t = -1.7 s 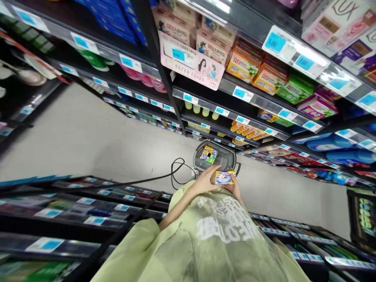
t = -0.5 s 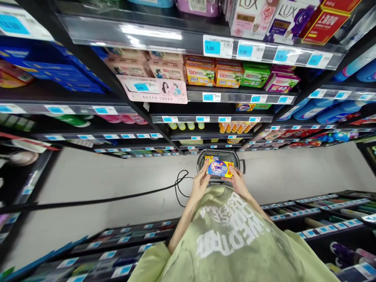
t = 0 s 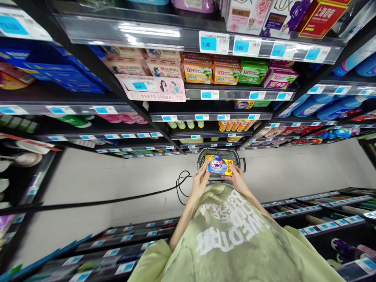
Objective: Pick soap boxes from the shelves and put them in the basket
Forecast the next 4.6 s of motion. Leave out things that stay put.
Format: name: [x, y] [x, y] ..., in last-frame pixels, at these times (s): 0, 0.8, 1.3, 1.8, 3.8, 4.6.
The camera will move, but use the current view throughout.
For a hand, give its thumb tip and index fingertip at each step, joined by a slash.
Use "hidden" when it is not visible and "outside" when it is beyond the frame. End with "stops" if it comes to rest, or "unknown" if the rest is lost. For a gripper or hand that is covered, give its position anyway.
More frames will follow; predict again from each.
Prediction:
yellow and blue OMO soap pack: [220, 166] [224, 161] [221, 161] [217, 161] hidden [226, 106]
left hand: [209, 171]/[209, 161] [206, 158]/[214, 151] [221, 176]/[224, 170] [218, 155]/[222, 150] unknown
right hand: [228, 164]/[224, 164] [220, 170]/[231, 153] [208, 179]/[199, 172] [213, 173]/[213, 160] [257, 151]/[255, 150] [256, 151]/[253, 151]

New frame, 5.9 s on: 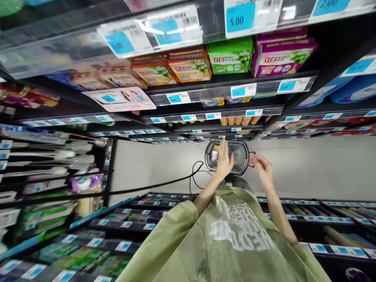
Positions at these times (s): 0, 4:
yellow and purple OMO soap pack: [215, 155] [225, 188]
left hand: [236, 155]/[230, 141] [224, 180]/[214, 166]
right hand: [254, 159]/[253, 157] [226, 200]/[222, 184]

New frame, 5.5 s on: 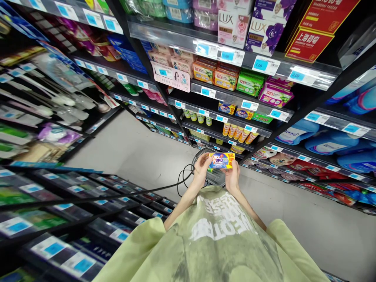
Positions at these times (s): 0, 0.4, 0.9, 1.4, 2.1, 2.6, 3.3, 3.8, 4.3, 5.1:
yellow and purple OMO soap pack: [222, 161] [221, 162] [218, 165] [211, 167] [211, 167] [218, 163] [221, 163] [225, 167] [222, 169] [217, 169]
left hand: [211, 157]/[209, 154] [211, 158]/[210, 155] [208, 156]/[218, 156] [218, 168]/[225, 169] [217, 169]/[224, 170] [209, 157]/[210, 154] [220, 174]/[212, 152] [213, 169]/[217, 168] [219, 172]/[216, 161] [215, 162]/[213, 158]
right hand: [233, 160]/[230, 161] [233, 161]/[231, 161] [213, 175]/[226, 158] [206, 175]/[214, 158] [207, 175]/[215, 159] [222, 166]/[227, 156] [220, 171]/[228, 158] [229, 171]/[230, 171] [223, 172]/[229, 162] [228, 162]/[217, 177]

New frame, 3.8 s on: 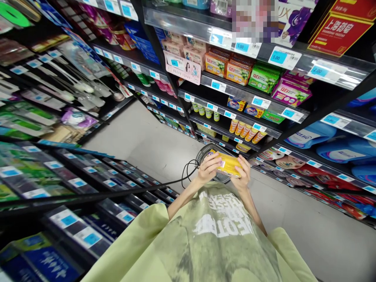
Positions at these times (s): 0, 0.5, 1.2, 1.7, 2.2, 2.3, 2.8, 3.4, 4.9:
yellow and purple OMO soap pack: [229, 164] [226, 166] [221, 165] [218, 163] [218, 164] [218, 163] [212, 159] [222, 146] [249, 110]
left hand: [217, 166]/[220, 165] [222, 169]/[220, 158] [219, 158]/[217, 154] [216, 154]/[216, 154] [219, 167]/[215, 152] [217, 165]/[213, 152] [210, 164]/[205, 155] [215, 152]/[213, 145] [245, 115]/[241, 100]
right hand: [233, 169]/[233, 169] [226, 170]/[233, 160] [232, 160]/[219, 174] [231, 159]/[216, 172] [227, 160]/[220, 166] [227, 160]/[220, 164] [211, 168]/[218, 158] [220, 151]/[228, 142] [248, 120]/[258, 114]

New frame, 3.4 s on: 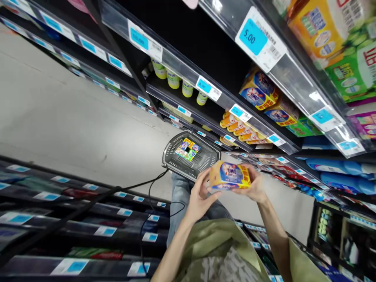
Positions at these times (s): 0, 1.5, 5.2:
yellow and purple OMO soap pack: [229, 177] [296, 129] hidden
yellow OMO soap twin pack: [188, 144] [188, 144] [176, 142]
left hand: [220, 193]/[210, 170] [291, 139]/[297, 106] [175, 179]/[175, 178]
right hand: [230, 192]/[238, 167] [288, 143]/[302, 133] [183, 149]/[191, 147]

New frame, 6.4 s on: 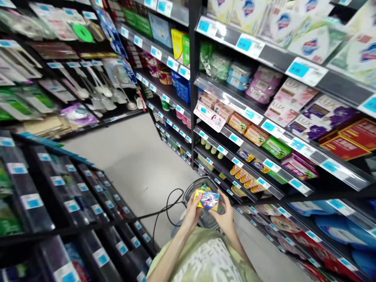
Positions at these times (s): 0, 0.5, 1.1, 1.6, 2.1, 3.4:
yellow OMO soap twin pack: [207, 200] [213, 196] [208, 201] [205, 197] [203, 204] [234, 180]
left hand: [202, 193]/[202, 190] [206, 191]/[204, 179] [201, 207]/[207, 192] [201, 190]/[209, 193] [196, 213]/[212, 189] [227, 185]/[227, 170]
right hand: [209, 210]/[219, 192] [218, 196]/[226, 188] [214, 202]/[229, 196] [211, 210]/[221, 195] [193, 215]/[212, 203] [236, 216]/[245, 209]

